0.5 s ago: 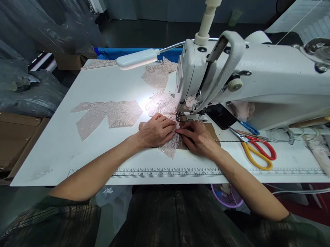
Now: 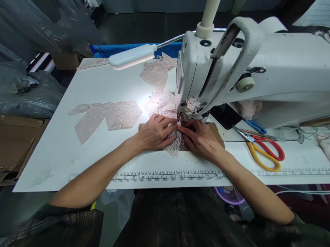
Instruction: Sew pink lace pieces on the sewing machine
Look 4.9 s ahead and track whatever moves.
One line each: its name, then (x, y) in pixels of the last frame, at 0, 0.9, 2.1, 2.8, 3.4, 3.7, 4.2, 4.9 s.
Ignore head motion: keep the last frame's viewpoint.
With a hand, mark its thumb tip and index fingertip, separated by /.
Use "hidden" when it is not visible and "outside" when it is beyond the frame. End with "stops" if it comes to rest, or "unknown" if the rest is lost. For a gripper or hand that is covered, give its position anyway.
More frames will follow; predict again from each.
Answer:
pink lace piece: (167, 117) (168, 112) (167, 112) (166, 112) (167, 115) (167, 114) (166, 110) (164, 109)
left hand: (176, 137)/(178, 128) (175, 125)/(175, 118) (175, 135)/(171, 135) (176, 136)/(175, 136) (176, 141)/(175, 142) (175, 141)/(176, 143) (180, 147)/(173, 142) (178, 140)/(178, 133)
right hand: (184, 136)/(178, 129) (184, 133)/(179, 124) (179, 143)/(178, 134) (184, 146)/(173, 143) (189, 134)/(179, 127) (189, 135)/(178, 130) (188, 136)/(177, 132) (186, 135)/(177, 126)

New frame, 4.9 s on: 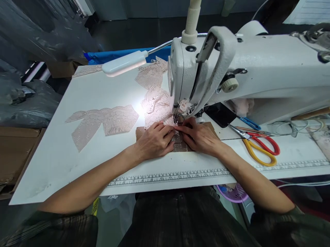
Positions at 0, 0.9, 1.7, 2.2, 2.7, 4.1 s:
pink lace piece: (160, 112) (159, 105) (159, 104) stops
left hand: (175, 141)/(175, 135) (172, 139)/(175, 127) (173, 137)/(175, 126) (173, 137)/(173, 127) (173, 137)/(174, 124) (172, 134)/(174, 122)
right hand: (183, 136)/(174, 128) (181, 133)/(174, 125) (191, 123)/(189, 126) (180, 132)/(174, 126) (184, 131)/(176, 127) (188, 125)/(186, 125)

